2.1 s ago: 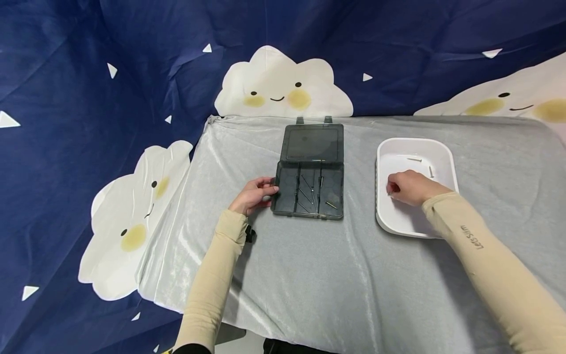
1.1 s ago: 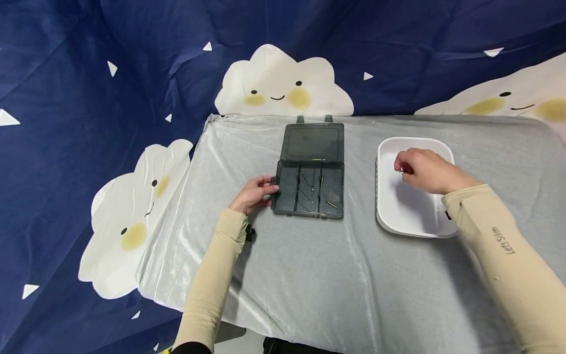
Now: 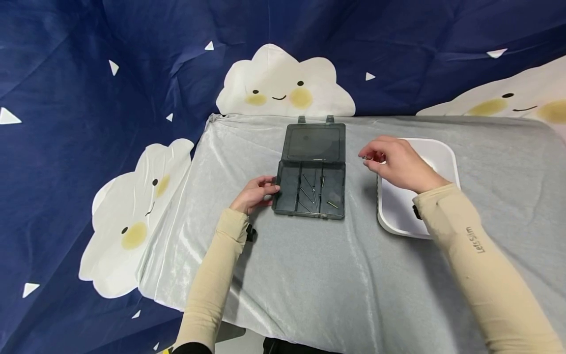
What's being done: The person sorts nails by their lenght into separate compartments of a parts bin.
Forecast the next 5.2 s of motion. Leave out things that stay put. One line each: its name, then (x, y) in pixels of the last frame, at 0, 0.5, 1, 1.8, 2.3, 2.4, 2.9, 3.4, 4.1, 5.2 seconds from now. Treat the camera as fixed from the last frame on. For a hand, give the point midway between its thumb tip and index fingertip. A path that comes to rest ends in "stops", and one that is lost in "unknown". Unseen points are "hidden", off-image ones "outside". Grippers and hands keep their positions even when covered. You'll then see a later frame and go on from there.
short metal nail: (364, 159) (348, 158) (339, 163) (337, 179) (338, 189) stops
right hand: (370, 159) (356, 159) (347, 163) (345, 180) (347, 182) (347, 181) (347, 173) (379, 150) (416, 165) (420, 172)

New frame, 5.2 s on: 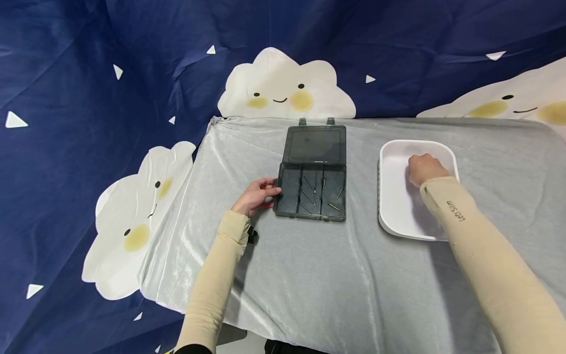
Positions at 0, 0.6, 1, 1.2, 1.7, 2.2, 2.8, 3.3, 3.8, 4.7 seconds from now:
short metal nail: hidden (408, 172) (412, 165) (415, 158) (405, 140) (390, 137) (368, 141) (349, 150) (339, 164) (338, 189)
right hand: (420, 173) (414, 182) (420, 168) (419, 160) (412, 142) (399, 138) (374, 143) (355, 151) (346, 163) (346, 181)

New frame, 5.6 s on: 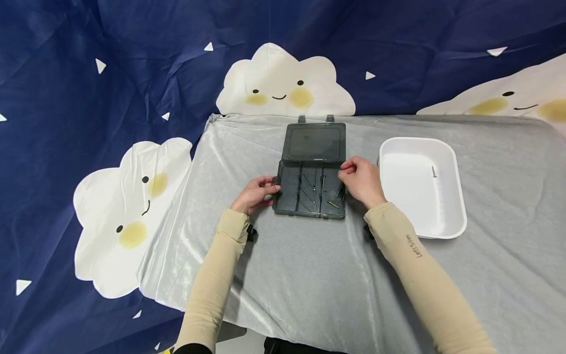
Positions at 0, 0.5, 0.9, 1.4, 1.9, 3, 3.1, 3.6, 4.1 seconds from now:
right hand: (349, 171) (385, 150) (413, 153) (426, 169) (424, 172) (421, 175) (420, 175) (420, 177) (421, 181)

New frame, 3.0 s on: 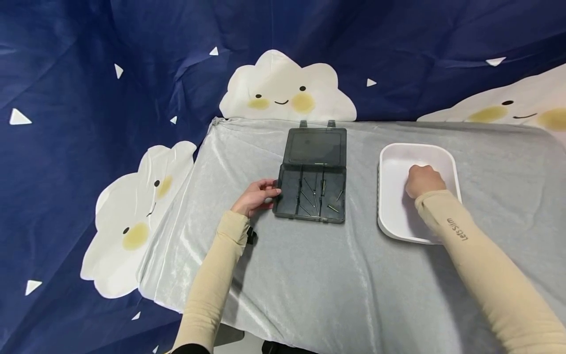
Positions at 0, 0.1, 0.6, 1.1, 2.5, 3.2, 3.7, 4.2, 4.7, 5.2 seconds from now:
short metal nail: hidden hidden hidden hidden (413, 159) (389, 150) (360, 160) (342, 176) hidden hidden
left hand: (286, 187) (287, 187) (287, 187) (287, 187) (287, 186) (286, 186) (287, 186) (286, 186) (286, 186) (281, 170)
right hand: (421, 180) (420, 181) (419, 182) (420, 186) (421, 162) (399, 152) (367, 162) (350, 175) (349, 179) (353, 159)

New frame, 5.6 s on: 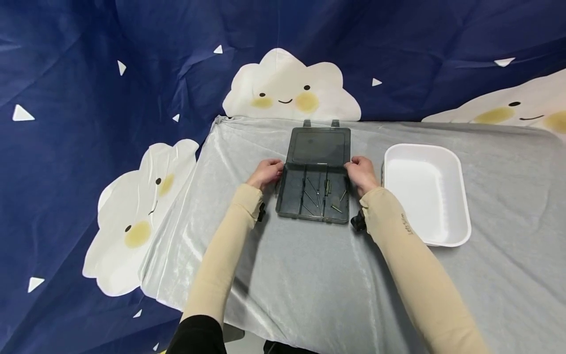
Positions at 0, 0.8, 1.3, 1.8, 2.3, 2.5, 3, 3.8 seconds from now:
dark translucent parts box with hinged lid: (316, 174) (317, 171) (315, 177) (313, 190) stops
left hand: (292, 162) (296, 162) (295, 160) (284, 174) (289, 204) (292, 206) (298, 211) (305, 211)
right hand: (356, 161) (358, 161) (357, 159) (353, 187) (344, 210) (344, 213) (343, 216) (327, 215)

